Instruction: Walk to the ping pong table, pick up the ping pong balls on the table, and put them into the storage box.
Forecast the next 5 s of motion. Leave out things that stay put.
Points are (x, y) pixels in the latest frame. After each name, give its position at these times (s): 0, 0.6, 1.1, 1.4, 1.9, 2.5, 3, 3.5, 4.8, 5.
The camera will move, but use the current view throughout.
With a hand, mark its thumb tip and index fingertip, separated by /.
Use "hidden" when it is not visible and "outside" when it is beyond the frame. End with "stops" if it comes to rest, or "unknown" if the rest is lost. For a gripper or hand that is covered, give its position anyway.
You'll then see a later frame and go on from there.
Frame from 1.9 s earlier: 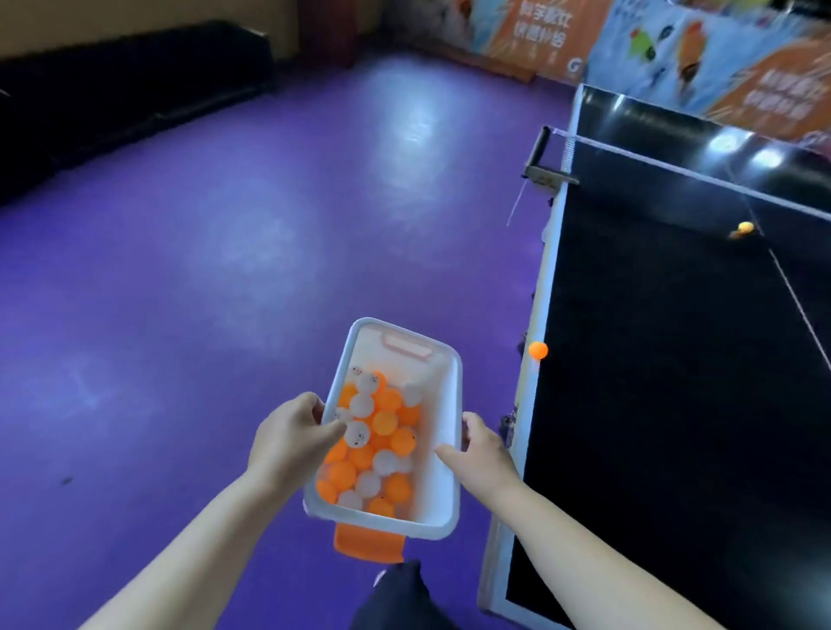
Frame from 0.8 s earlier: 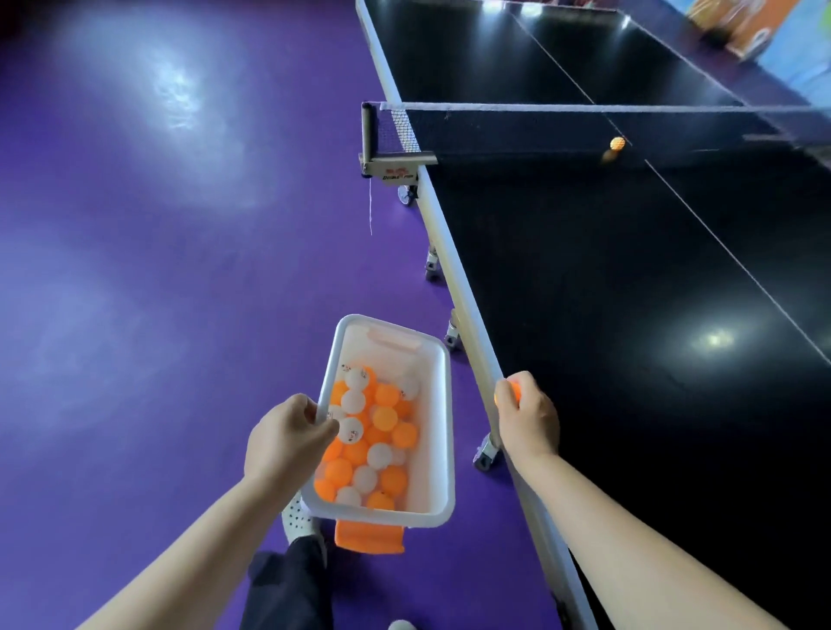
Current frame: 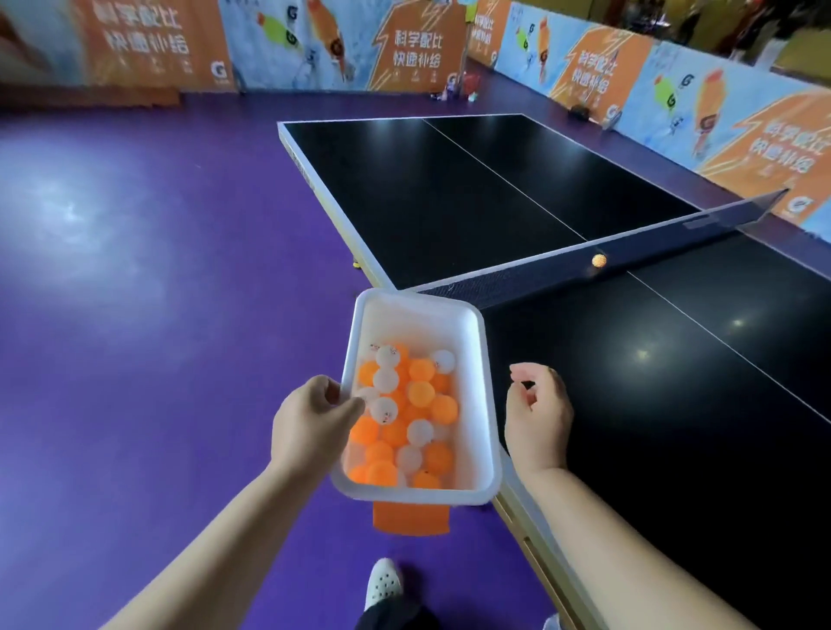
white plastic storage box with orange latches: (417, 400) (364, 201) (319, 160) (349, 175) (444, 162) (500, 171) (500, 175) (470, 151) (222, 74) (220, 58)
orange ping pong ball: (599, 261) (599, 261) (599, 261) (599, 261) (599, 261) (583, 256) (570, 251) (480, 151) hidden hidden
left hand: (353, 401)/(338, 414) (321, 201)/(308, 209) (289, 154)/(280, 156) (325, 167)/(320, 169) (429, 154)/(425, 153) (487, 166)/(485, 162) (485, 168)/(483, 167) (453, 146)/(451, 145) (200, 66)/(196, 74) (199, 53)/(196, 55)
right hand: (520, 390)/(509, 371) (437, 219)/(431, 206) (381, 196)/(380, 186) (413, 210)/(415, 202) (508, 202)/(510, 200) (575, 232)/(586, 229) (558, 232)/(567, 234) (483, 115)/(494, 134) (246, 77)/(251, 76) (243, 63)/(247, 62)

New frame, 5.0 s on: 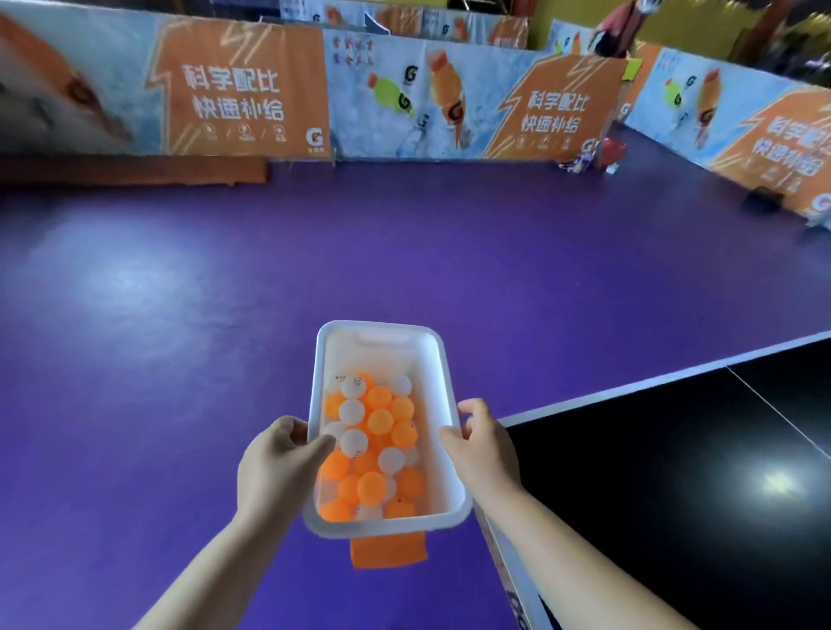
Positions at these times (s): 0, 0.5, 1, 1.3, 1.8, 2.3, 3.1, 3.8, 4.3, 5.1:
white plastic storage box with orange latches: (386, 431) (368, 263) (415, 190) (478, 193) (567, 171) (633, 155) (771, 168) outside outside outside
left hand: (327, 438)/(316, 449) (333, 278)/(323, 285) (390, 206)/(385, 205) (455, 206)/(451, 206) (544, 188)/(539, 188) (613, 166)/(609, 174) (741, 186)/(742, 180) outside outside outside
right hand: (447, 427)/(454, 413) (414, 286)/(420, 280) (448, 232)/(453, 232) (503, 235)/(508, 235) (581, 203)/(586, 210) (641, 188)/(644, 194) (775, 204)/(778, 202) outside outside outside

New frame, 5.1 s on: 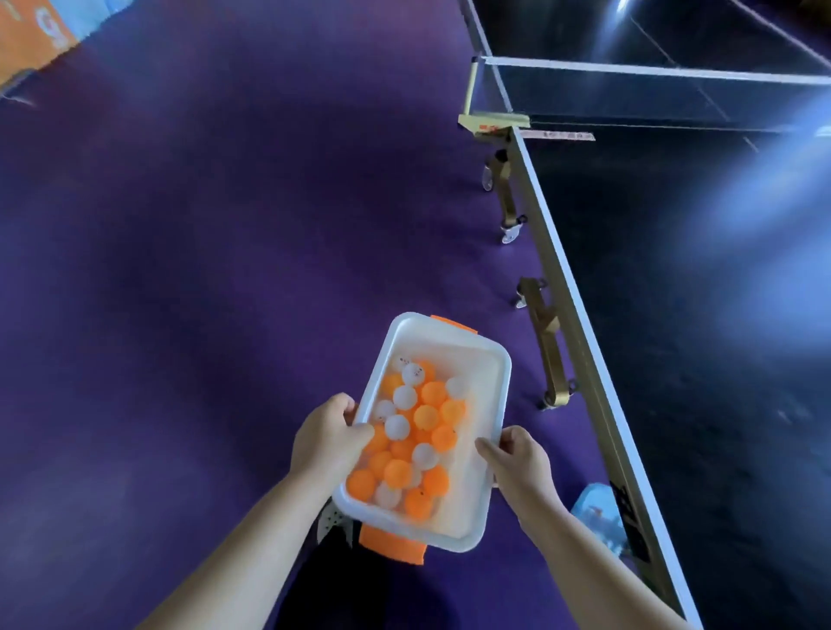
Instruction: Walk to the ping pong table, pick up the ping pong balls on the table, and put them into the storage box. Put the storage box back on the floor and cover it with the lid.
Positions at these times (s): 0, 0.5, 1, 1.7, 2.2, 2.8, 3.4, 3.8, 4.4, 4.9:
white plastic storage box with orange latches: (426, 433) (441, 368) (459, 413) (470, 436) (467, 448) (467, 448) (467, 448) (467, 448) (459, 449) (454, 444)
blue lid with orange handle: (601, 518) (601, 518) (601, 518) (601, 518) (601, 518) (564, 482) (482, 428) (477, 435) (475, 434) (468, 427)
left hand: (361, 428)/(353, 424) (410, 363)/(407, 360) (427, 413)/(425, 404) (447, 430)/(455, 419) (487, 466)/(498, 468) (490, 449)/(496, 445) (453, 415)/(448, 405) (444, 431)/(437, 412) (441, 431)/(431, 421) (433, 418)/(430, 408)
right hand: (479, 442)/(489, 451) (463, 414)/(468, 419) (467, 447)/(470, 451) (481, 460)/(482, 467) (585, 565)/(601, 577) (555, 529)/(554, 530) (514, 466)/(516, 453) (511, 465)/(511, 448) (496, 472)/(504, 461) (477, 449)/(492, 437)

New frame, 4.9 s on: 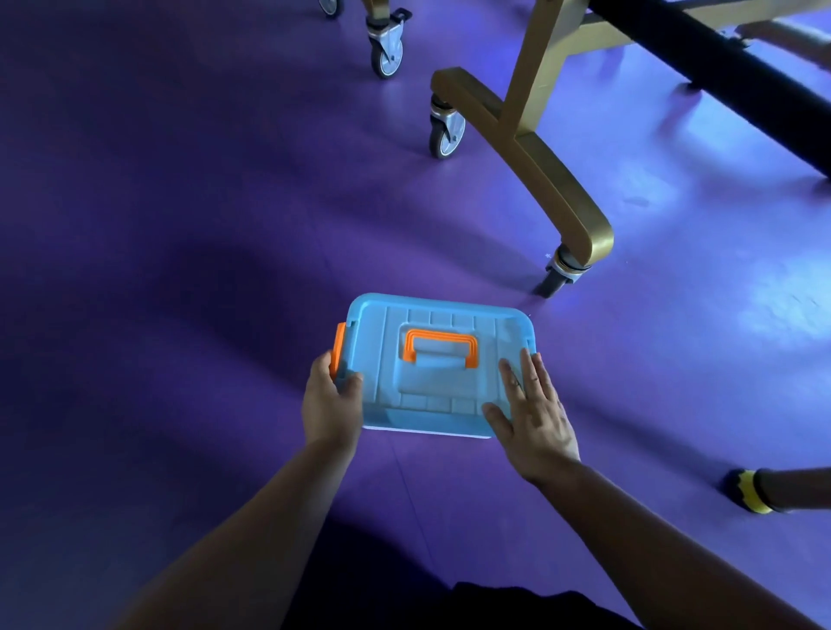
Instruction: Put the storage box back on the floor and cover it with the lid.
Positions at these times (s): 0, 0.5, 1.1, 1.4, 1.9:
white plastic storage box with orange latches: (431, 422) (440, 415) (441, 421) (447, 429) (604, 407)
blue lid with orange handle: (438, 365) (440, 368) (438, 367) (445, 364) (582, 363)
left hand: (351, 374)/(337, 356) (348, 371)/(337, 345) (351, 371)/(338, 339) (356, 372)/(339, 349) (566, 420)/(497, 378)
right hand: (486, 404)/(504, 362) (517, 383)/(526, 388) (526, 378)/(529, 375) (525, 401)/(567, 389) (574, 426)/(574, 425)

